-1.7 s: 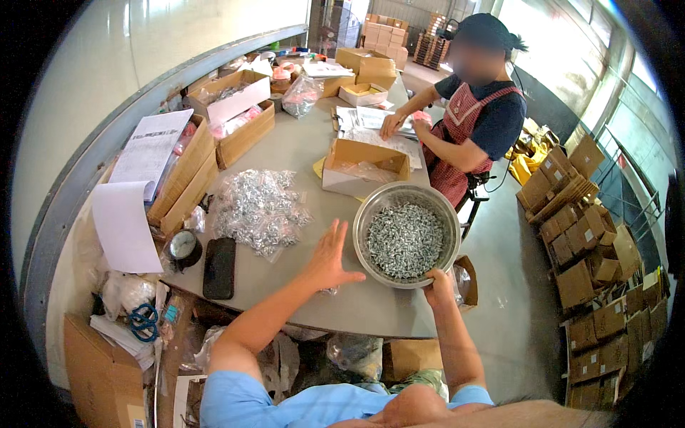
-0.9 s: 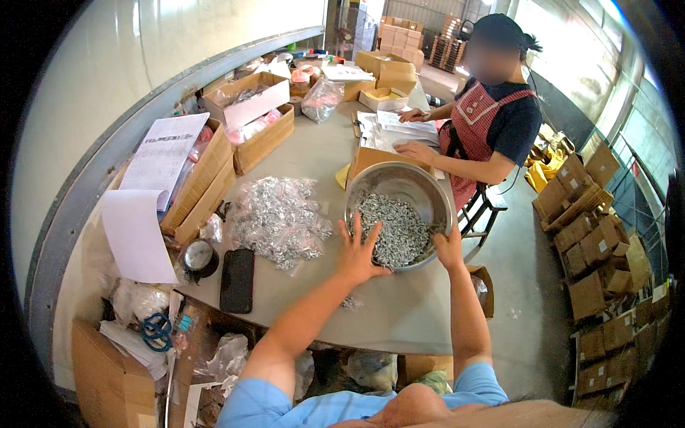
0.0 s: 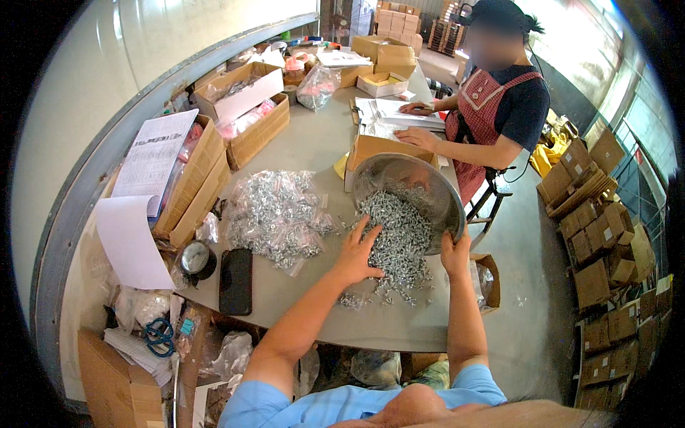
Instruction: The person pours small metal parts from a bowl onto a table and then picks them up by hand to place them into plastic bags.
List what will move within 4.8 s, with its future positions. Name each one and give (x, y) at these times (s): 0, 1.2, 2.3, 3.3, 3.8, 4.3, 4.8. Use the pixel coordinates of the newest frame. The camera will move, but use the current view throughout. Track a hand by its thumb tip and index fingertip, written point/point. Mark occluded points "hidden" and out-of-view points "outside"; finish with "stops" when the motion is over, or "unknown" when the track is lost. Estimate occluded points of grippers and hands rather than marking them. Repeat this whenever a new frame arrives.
stainless steel bowl: (408, 203) (416, 196) (454, 182) (303, 177) (357, 187) outside outside
left hand: (380, 275)/(379, 225) (315, 223)/(318, 218) (336, 204)/(333, 200) (363, 233)/(356, 213) (356, 238)/(354, 223) (345, 207)/(338, 189) (330, 233)/(319, 212)
right hand: (447, 232)/(455, 207) (454, 236)/(463, 214) (469, 230)/(478, 222) (346, 196)/(333, 195) (402, 228)/(394, 233) outside outside

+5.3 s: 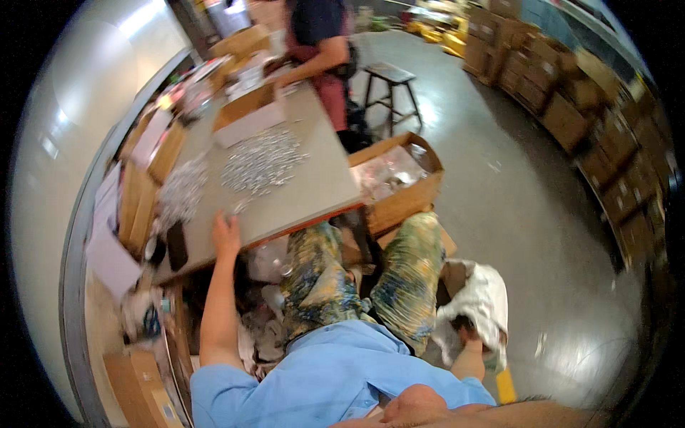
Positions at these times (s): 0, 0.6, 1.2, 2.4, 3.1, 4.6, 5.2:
small clear zip bag: (240, 207) (234, 213) (213, 217) (238, 211) stops
left hand: (235, 217)/(221, 210) (245, 220)/(241, 209) (210, 216)/(226, 200) (254, 224)/(253, 203) (235, 215)/(250, 198) stops
right hand: (477, 323)/(472, 322) (460, 346)/(462, 352) (299, 206)/(297, 202) (278, 217)/(274, 212) (269, 230)/(256, 223) stops

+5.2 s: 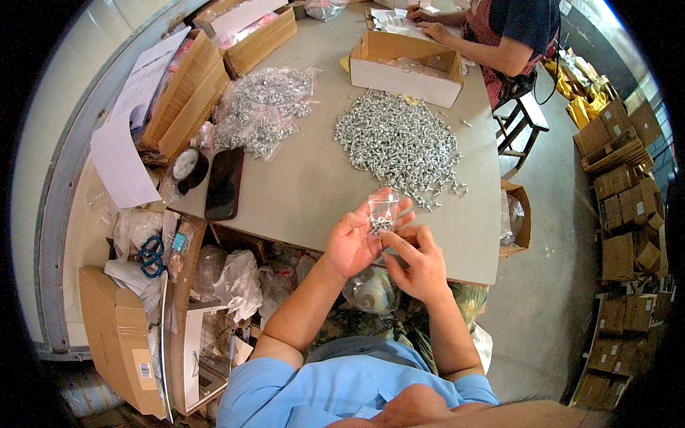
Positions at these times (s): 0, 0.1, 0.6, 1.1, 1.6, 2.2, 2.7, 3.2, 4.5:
small clear zip bag: (382, 214) (382, 214) (364, 218) (332, 302) (371, 311) (371, 307) (370, 303) (364, 298) (357, 300)
left hand: (365, 215)/(390, 190) (365, 215)/(390, 190) (352, 219)/(374, 198) (340, 313)/(343, 300) (381, 321)/(381, 305) (384, 319)/(380, 304) (382, 312)/(376, 302) (384, 299)/(374, 295) (355, 292)/(353, 289)
right hand: (392, 256)/(385, 234) (392, 256)/(385, 233) (439, 234)/(443, 219) (429, 211)/(437, 200) (423, 215)/(431, 211) (403, 238)/(405, 232) (417, 222)/(418, 219) (393, 269)/(395, 266) (367, 302)/(368, 294)

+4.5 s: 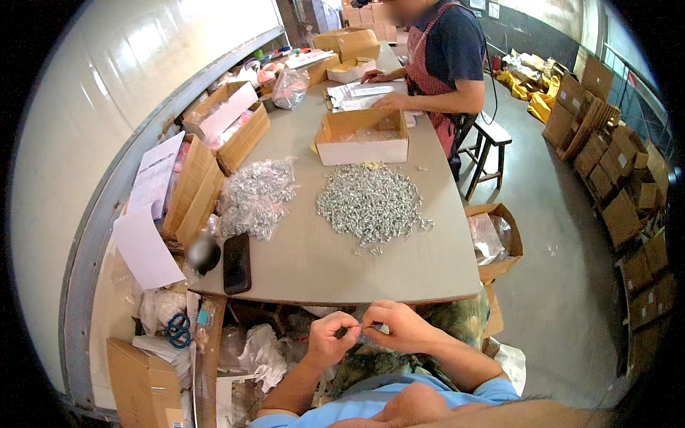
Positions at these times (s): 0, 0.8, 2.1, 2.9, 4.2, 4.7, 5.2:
open white and brown cardboard box: (362, 137) (362, 136) (267, 215) stops
small clear zip bag: hidden hidden hidden (282, 211) (338, 346) (355, 357) (381, 348)
left hand: (357, 328)/(355, 327) (334, 163)/(335, 153) (270, 245)/(264, 245) (281, 217)/(278, 214) (340, 338)/(342, 336) (360, 358)/(358, 358) (395, 353)/(391, 338)
right hand: (368, 333)/(368, 326) (416, 274)/(418, 272) (419, 270)/(424, 270) (421, 272)/(425, 272) (400, 290)/(396, 263) (398, 290)/(391, 272) (403, 286)/(401, 277)

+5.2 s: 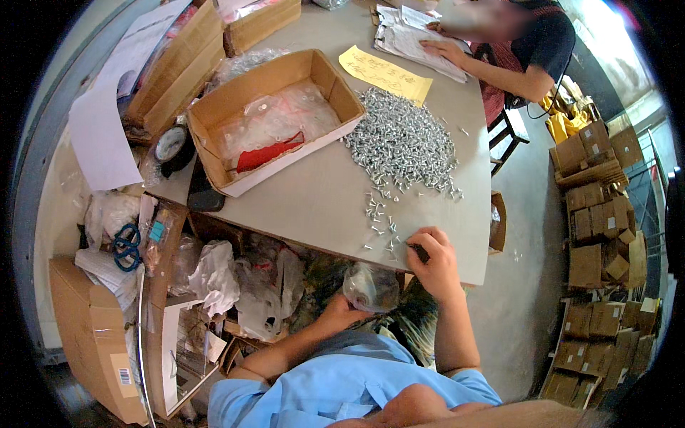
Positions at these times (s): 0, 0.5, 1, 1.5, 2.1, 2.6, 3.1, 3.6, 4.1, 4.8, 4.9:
small clear zip bag: (359, 306) (360, 299) (360, 300) (360, 300) (361, 299) (361, 300) (361, 300) (363, 301) (357, 300) (329, 303) (331, 302)
left hand: (373, 316)/(371, 296) (377, 304)/(365, 301) (377, 304)/(366, 302) (378, 305)/(368, 301) (379, 306)/(367, 303) (380, 306)/(368, 304) (377, 306)/(368, 299) (379, 307)/(369, 301) (376, 302)/(367, 298) (330, 323)/(327, 300) (337, 345)/(347, 310)
right hand: (412, 251)/(413, 241) (391, 280)/(393, 272) (388, 254)/(391, 244) (383, 271)/(383, 259) (369, 236)/(380, 219) (375, 254)/(377, 251) (386, 224)/(386, 208) (375, 246)/(377, 234) (372, 268)/(375, 262) (351, 317)/(345, 307) (338, 332)/(331, 320)

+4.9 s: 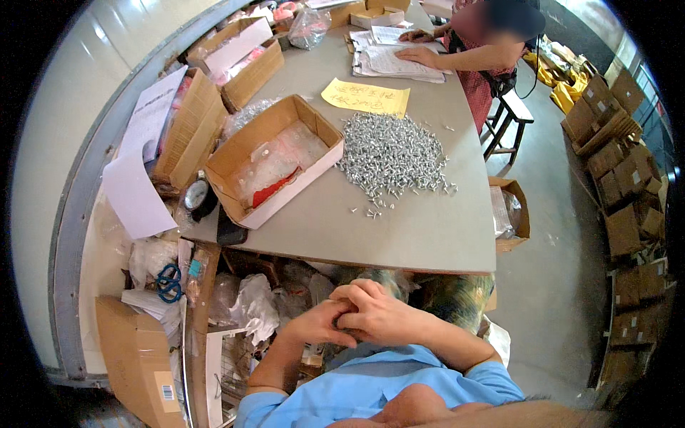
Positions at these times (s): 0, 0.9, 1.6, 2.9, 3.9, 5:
small clear zip bag: (348, 308) (362, 300) hidden hidden hidden hidden
small clear zip bag: hidden hidden hidden (255, 153) (266, 154) (341, 306)
left hand: (356, 346)/(364, 315) (352, 293)/(348, 290) (273, 152)/(273, 149) (256, 147)/(255, 144) (268, 160)/(263, 129) (342, 296)/(344, 295)
right hand: (355, 333)/(345, 322) (381, 303)/(383, 301) (396, 268)/(400, 266) (392, 260)/(394, 255) (390, 261)/(392, 254) (408, 250)/(405, 223)

